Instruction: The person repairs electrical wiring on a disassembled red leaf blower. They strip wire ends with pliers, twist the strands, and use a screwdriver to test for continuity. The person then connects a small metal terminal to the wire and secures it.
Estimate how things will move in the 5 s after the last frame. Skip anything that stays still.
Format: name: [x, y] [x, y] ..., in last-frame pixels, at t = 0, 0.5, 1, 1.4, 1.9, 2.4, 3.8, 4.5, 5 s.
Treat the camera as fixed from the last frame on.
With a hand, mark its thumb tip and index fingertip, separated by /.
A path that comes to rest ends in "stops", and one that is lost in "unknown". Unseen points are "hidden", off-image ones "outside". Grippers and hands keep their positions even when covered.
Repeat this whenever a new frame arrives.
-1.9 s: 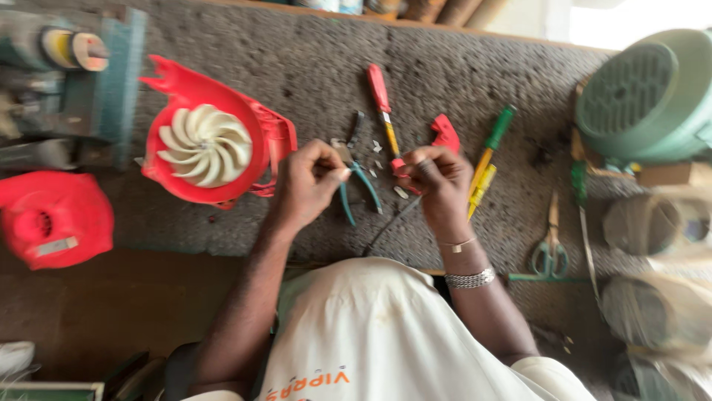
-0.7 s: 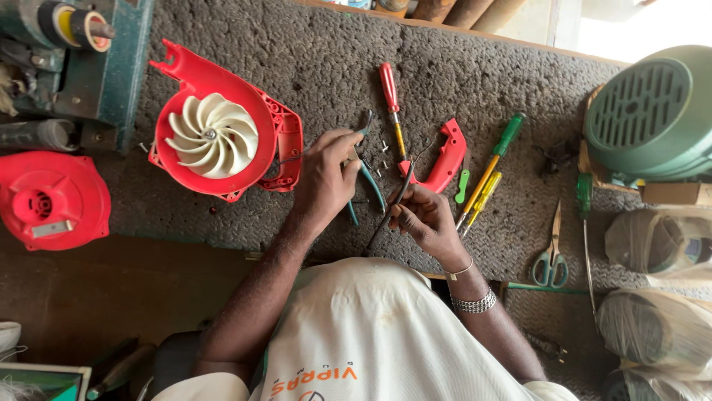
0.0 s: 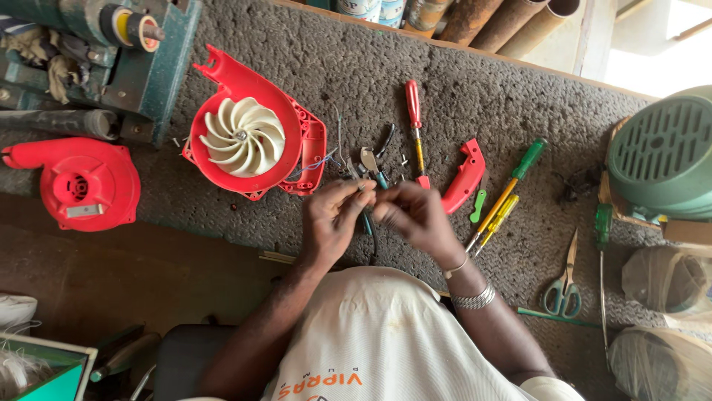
black power cord with plug: [373, 236] [368, 238] [363, 224] [368, 237] [362, 228] [369, 230] [371, 235] stops
thin lead wires with small switch: [343, 165] [343, 165] [343, 165] [343, 165] [337, 165] [342, 164] [360, 163] [384, 169] [387, 171]
left hand: [368, 194]/[371, 185] [366, 213]/[362, 201] [365, 215]/[357, 194] [345, 192]/[345, 196] [343, 199]/[340, 191] [354, 175]/[352, 168] [365, 178]/[364, 175] [386, 180]/[377, 176] [387, 183]/[383, 174]
right hand: [378, 210]/[377, 197] [374, 210]/[368, 199] [366, 207]/[370, 199] [364, 178]/[364, 183] [342, 130]/[352, 114] [371, 191]/[373, 178] [381, 193]/[375, 185] [393, 177]/[395, 174] [403, 171]/[399, 175]

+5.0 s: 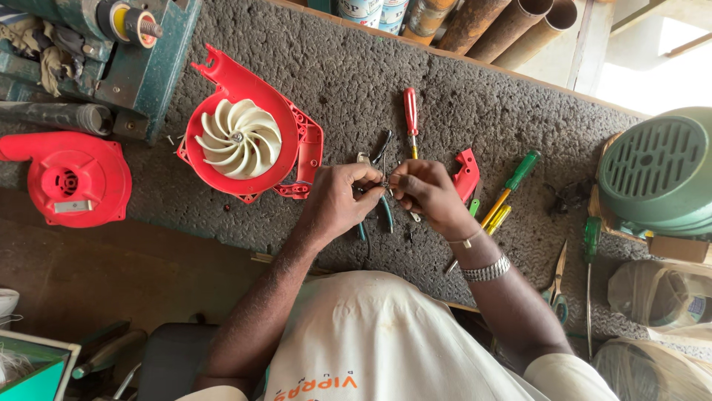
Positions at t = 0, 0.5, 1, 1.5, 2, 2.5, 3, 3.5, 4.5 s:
right hand: [399, 179]/[395, 183] [400, 183]/[397, 177] [403, 171]/[398, 170] [398, 183]/[402, 178] [399, 179]/[402, 175] [389, 181]/[393, 178] [391, 190]/[392, 181] [398, 189]/[402, 197] [404, 189]/[403, 189]

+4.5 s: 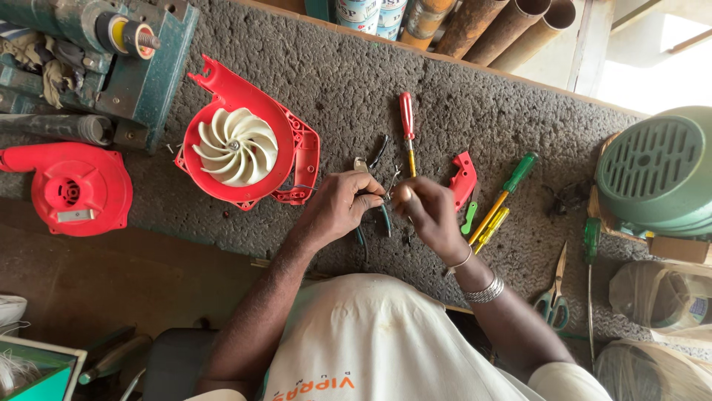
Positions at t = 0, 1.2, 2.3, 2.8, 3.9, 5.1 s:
thin lead wires with small switch: [388, 192] [388, 194] [380, 180] [391, 189] [381, 196] [330, 179]
left hand: [381, 199]/[377, 192] [381, 201]/[380, 193] [377, 183]/[386, 167] [385, 200]/[392, 186] [374, 191]/[372, 189] [379, 197]/[375, 193]
right hand: [399, 193]/[398, 193] [394, 194]/[398, 204] [384, 204]/[395, 187] [395, 197]/[398, 193] [387, 202]/[398, 187] [397, 198]/[389, 206]

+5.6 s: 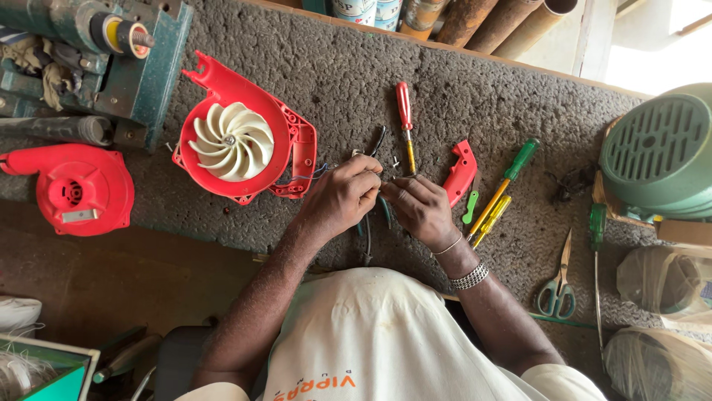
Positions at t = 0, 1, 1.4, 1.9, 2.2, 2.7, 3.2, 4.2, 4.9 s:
black power cord with plug: [368, 242] [369, 240] [368, 236] [369, 236] [369, 236] [369, 237] [367, 235] [377, 228] [407, 216]
thin lead wires with small switch: [322, 170] [322, 169] [322, 168] [323, 169] [323, 168] [325, 171] [335, 176] [333, 193] [329, 140]
left hand: [373, 188]/[371, 184] [375, 186]/[370, 184] [376, 183]/[373, 178] [377, 186]/[375, 180] [378, 185]/[375, 178] [384, 186]/[388, 170] [341, 205]/[345, 189] [354, 203]/[331, 183] [398, 252]/[396, 229]
right hand: [390, 200]/[383, 183] [387, 188]/[386, 194] [394, 193]/[395, 178] [390, 188]/[389, 196] [392, 193]/[392, 182] [396, 194]/[399, 177] [407, 181]/[394, 198] [371, 258]/[386, 258] [416, 184]/[417, 189]

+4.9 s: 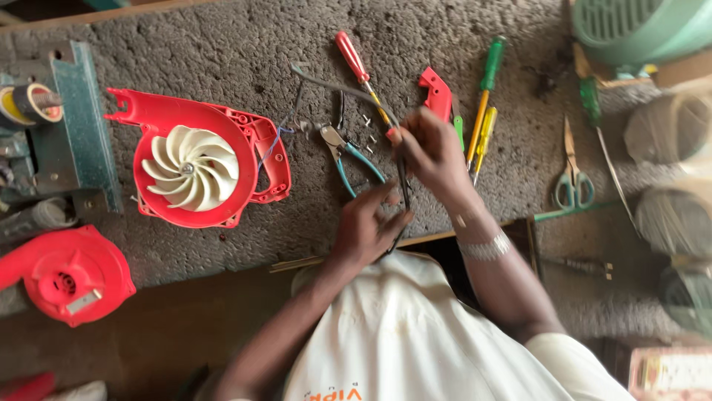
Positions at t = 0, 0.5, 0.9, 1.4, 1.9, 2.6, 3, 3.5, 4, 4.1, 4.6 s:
black power cord with plug: [400, 173] [402, 152] [358, 111] [360, 112] [344, 117] [412, 208] [428, 194] [411, 199] [594, 306] [598, 312] [659, 297]
teal-handled cutting pliers: [347, 155] [347, 155] [347, 155] [342, 150] [368, 131] [376, 135] stops
left hand: [405, 211]/[395, 190] [415, 181]/[402, 171] [427, 191]/[417, 177] [385, 173]/[406, 164] [413, 216]/[416, 204] [408, 260]/[400, 256] [442, 294]/[437, 284] [477, 289]/[497, 259] [534, 304]/[536, 284] [542, 312]/[547, 290] [605, 294]/[616, 295]
right hand: [396, 136]/[400, 141] [416, 161]/[413, 138] [358, 169]/[372, 153] [343, 187]/[365, 160] [356, 150]/[383, 120] [479, 258]/[479, 261] [574, 300]/[587, 286] [629, 315]/[644, 312] [682, 365]/[688, 357] [684, 369]/[690, 361] outside

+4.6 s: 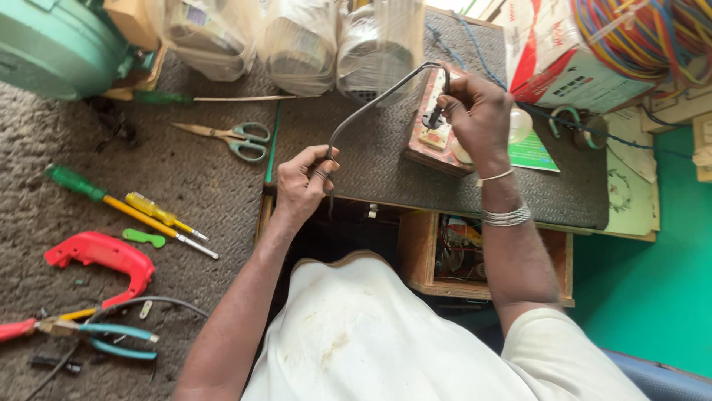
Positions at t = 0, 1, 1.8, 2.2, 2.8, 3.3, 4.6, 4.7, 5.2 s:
black power cord with plug: [347, 120] [365, 105] [367, 122] [372, 171] [204, 301] [90, 337] stops
small yellow tester screwdriver: [164, 215] [164, 215] [164, 215] [164, 215] [164, 215] [171, 203] outside outside outside
left hand: [332, 164]/[336, 154] [349, 144]/[354, 136] [353, 158]/[352, 141] [351, 197]/[344, 167] [229, 367]/[229, 370] outside outside stops
right hand: [440, 97]/[446, 90] [447, 103]/[462, 87] [443, 153]/[450, 147] [321, 246]/[325, 237] [171, 264]/[166, 261] [143, 204]/[146, 191] outside outside outside

